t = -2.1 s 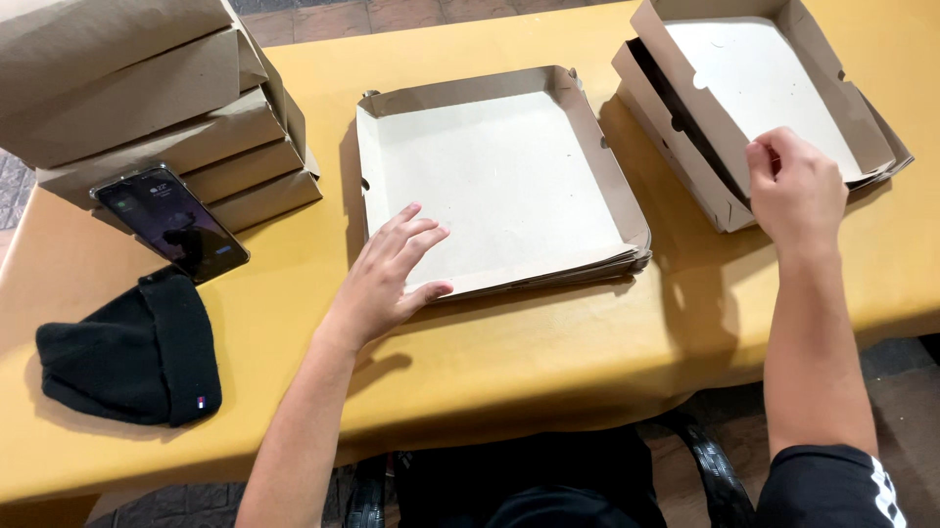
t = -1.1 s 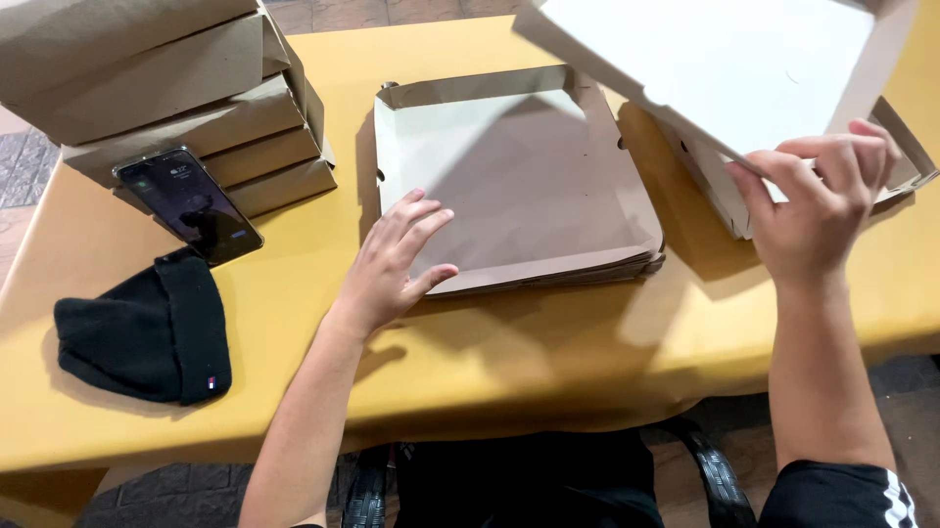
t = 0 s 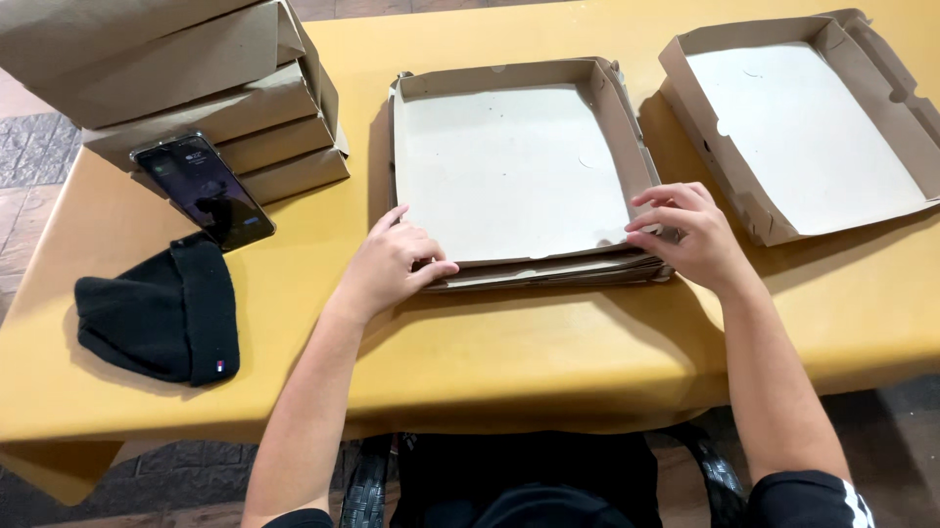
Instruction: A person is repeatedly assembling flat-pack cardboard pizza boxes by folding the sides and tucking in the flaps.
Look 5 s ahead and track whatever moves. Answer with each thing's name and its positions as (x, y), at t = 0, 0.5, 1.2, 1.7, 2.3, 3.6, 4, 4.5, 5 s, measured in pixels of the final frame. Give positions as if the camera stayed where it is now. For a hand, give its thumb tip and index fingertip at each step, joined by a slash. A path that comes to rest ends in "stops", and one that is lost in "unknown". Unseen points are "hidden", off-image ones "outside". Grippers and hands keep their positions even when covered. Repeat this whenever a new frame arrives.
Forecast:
left hand: (456, 270)/(442, 261) (456, 266)/(438, 268) (456, 266)/(440, 267) (456, 266)/(439, 266) (453, 265)/(438, 267) (446, 258)/(431, 262) (428, 240)/(427, 245) (394, 244)/(423, 247) (423, 238)/(428, 231)
right hand: (629, 239)/(631, 228) (641, 236)/(639, 239) (632, 238)/(625, 249) (631, 240)/(629, 236) (641, 240)/(641, 240) (629, 239)/(626, 246) (643, 251)/(615, 245) (588, 259)/(563, 255) (460, 288)/(443, 265)

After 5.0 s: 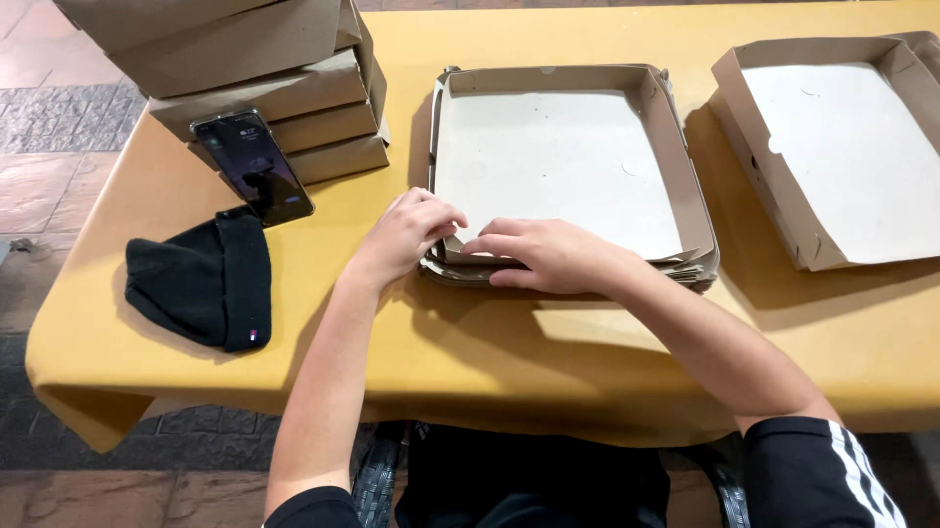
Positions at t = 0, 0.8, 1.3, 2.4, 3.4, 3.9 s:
brown cardboard tray with white interior: (561, 169) (560, 168) (544, 218) (578, 175) (564, 164) (566, 154)
left hand: (458, 230)/(463, 224) (441, 210)/(453, 199) (388, 196)/(419, 172) (466, 260)/(468, 254) (632, 289)/(630, 280) (679, 253)/(670, 243)
right hand: (492, 282)/(477, 258) (491, 264)/(468, 261) (540, 338)/(516, 347) (737, 192)/(714, 192) (708, 190)/(698, 168) (699, 201)/(698, 172)

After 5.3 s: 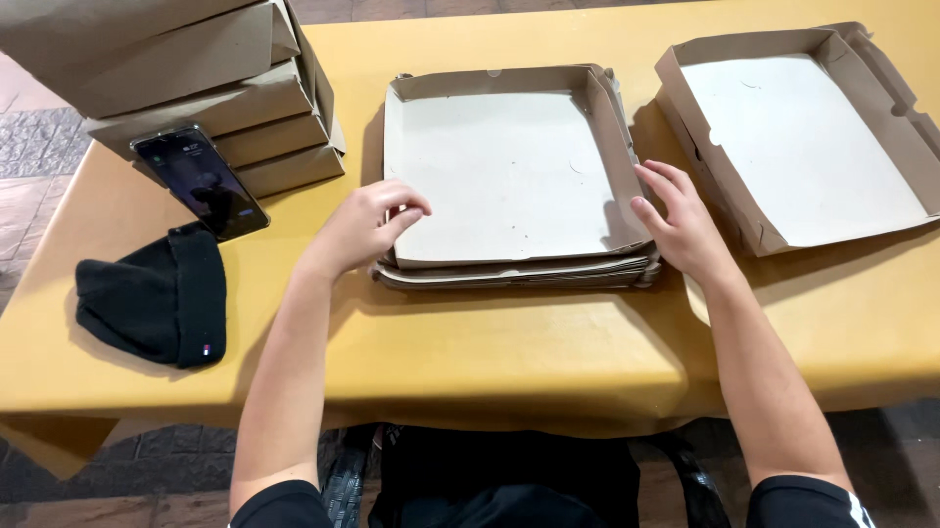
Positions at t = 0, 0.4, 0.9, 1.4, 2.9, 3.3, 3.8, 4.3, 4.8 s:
left hand: (422, 215)/(430, 216) (401, 240)/(407, 240) (415, 240)/(418, 235) (417, 240)/(421, 231) (410, 274)/(412, 221) (436, 253)/(432, 222) (438, 279)/(435, 224) (432, 257)/(424, 205) (445, 145)/(422, 114)
right hand: (633, 203)/(635, 171) (627, 208)/(621, 177) (624, 212)/(619, 181) (610, 236)/(605, 195) (644, 258)/(632, 212) (666, 245)/(662, 217) (630, 196)/(625, 175) (610, 163)/(608, 143) (587, 113)/(591, 85)

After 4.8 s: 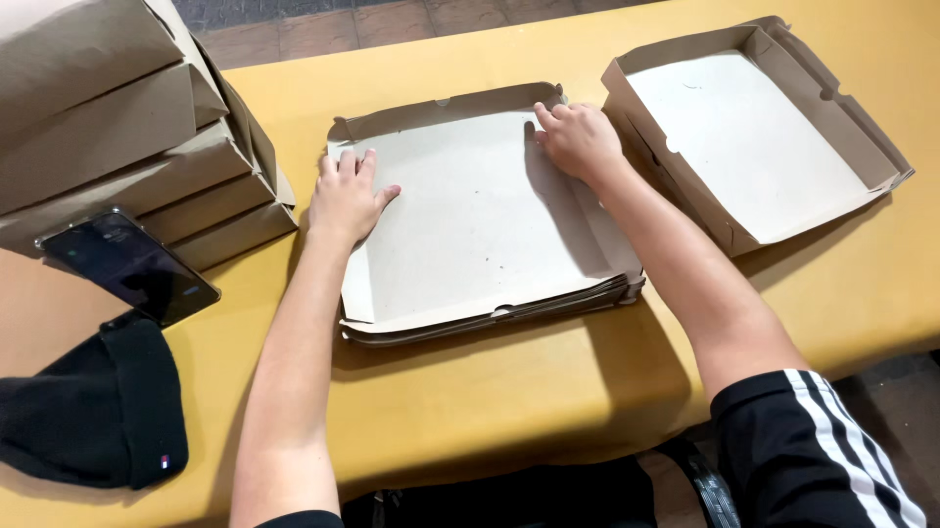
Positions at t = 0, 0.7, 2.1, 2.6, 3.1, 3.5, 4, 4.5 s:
brown cardboard tray with white interior: (473, 214) (477, 233) stops
brown cardboard tray with white interior: (754, 138) (754, 138) (754, 138) (760, 141) (773, 130) (629, 84) (469, 179) (473, 215)
left hand: (400, 188)/(371, 157) (401, 165)/(369, 138) (502, 228)/(497, 210) (600, 314)/(584, 269) (589, 315)/(581, 269) (593, 315)/(579, 289) (573, 285)/(584, 258) (592, 289)/(583, 281)
right hand: (538, 135)/(537, 107) (525, 125)/(537, 105) (607, 182)/(612, 153) (713, 229)/(722, 209) (720, 211)/(723, 207) (668, 205)/(674, 204) (578, 246)/(579, 244) (606, 253)/(601, 245)

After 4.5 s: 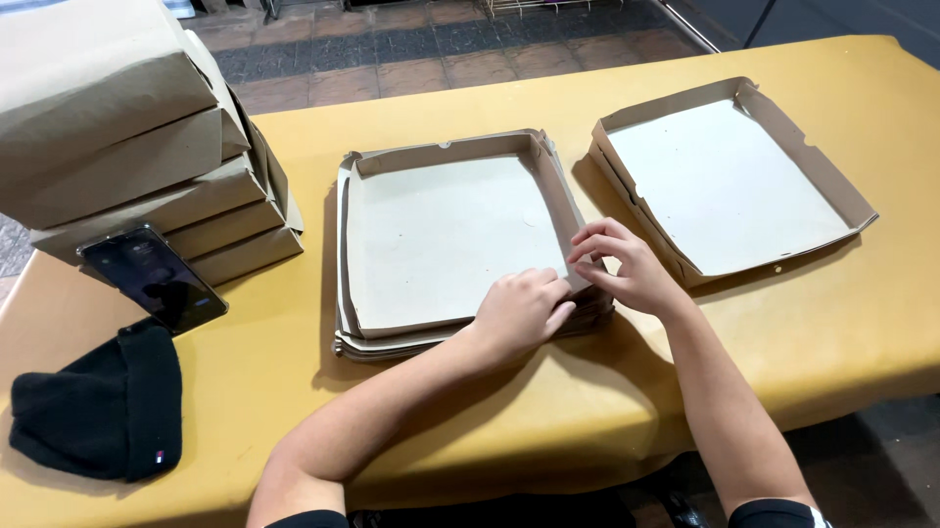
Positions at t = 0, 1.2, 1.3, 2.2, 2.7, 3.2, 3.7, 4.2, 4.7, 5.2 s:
brown cardboard tray with white interior: (460, 235) (461, 232) (461, 232) (454, 237) (452, 236) (453, 236) (488, 258) (487, 249) (439, 207) (451, 227)
left hand: (567, 306)/(560, 299) (449, 272)/(443, 275) (427, 277)/(423, 277) (358, 313)/(356, 312) (366, 312)/(353, 311) (352, 292)/(363, 295) (333, 278)/(354, 247) (342, 283)/(342, 276) (384, 287)/(356, 283) (380, 305)/(375, 305)
right hand: (577, 270)/(574, 263) (601, 270)/(571, 254) (599, 268)/(570, 254) (467, 306)/(452, 305) (393, 333)/(382, 329) (407, 335)/(395, 334) (463, 364)/(445, 382) (541, 318)/(527, 337) (512, 268)/(489, 255) (523, 287)/(504, 296)

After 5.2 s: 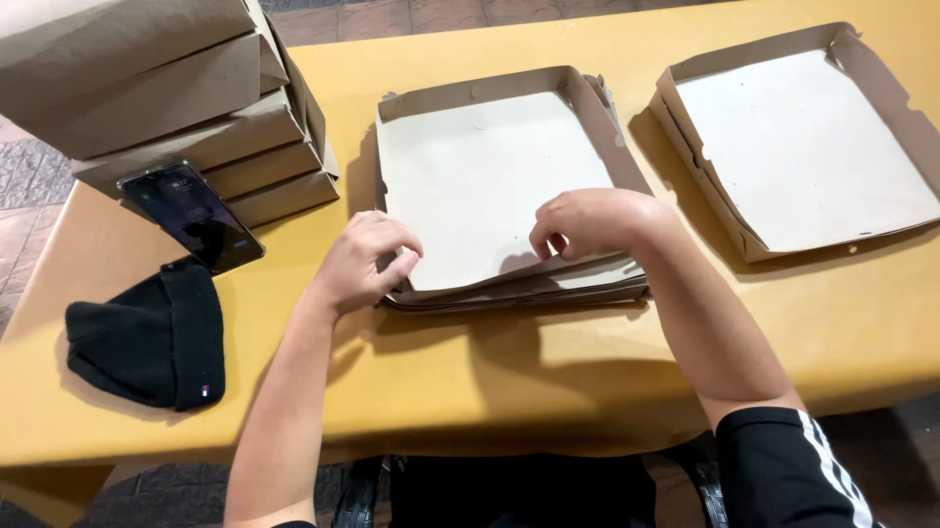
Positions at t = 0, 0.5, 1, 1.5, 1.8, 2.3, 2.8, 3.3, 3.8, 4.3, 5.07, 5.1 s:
brown cardboard tray with white interior: (502, 182) (496, 168) (474, 168) (487, 163) (496, 168) (504, 177) (507, 186) stops
left hand: (423, 260)/(417, 260) (448, 289)/(460, 283) (524, 278)/(529, 276) (590, 244)/(589, 245) (603, 245)/(603, 245) (615, 255)/(619, 251) (597, 261)/(592, 252) (443, 237)/(448, 236) (390, 257)/(403, 264) (419, 263)/(420, 258) stops
right hand: (572, 251)/(550, 259) (597, 215)/(587, 216) (597, 163)/(594, 167) (597, 174)/(589, 138) (611, 174)/(595, 137) (626, 179)/(600, 146) (619, 172)/(610, 143) (518, 224)/(503, 203) (456, 300)/(439, 282) (457, 314)/(441, 299) (474, 295)/(442, 303) (474, 296)/(442, 303)

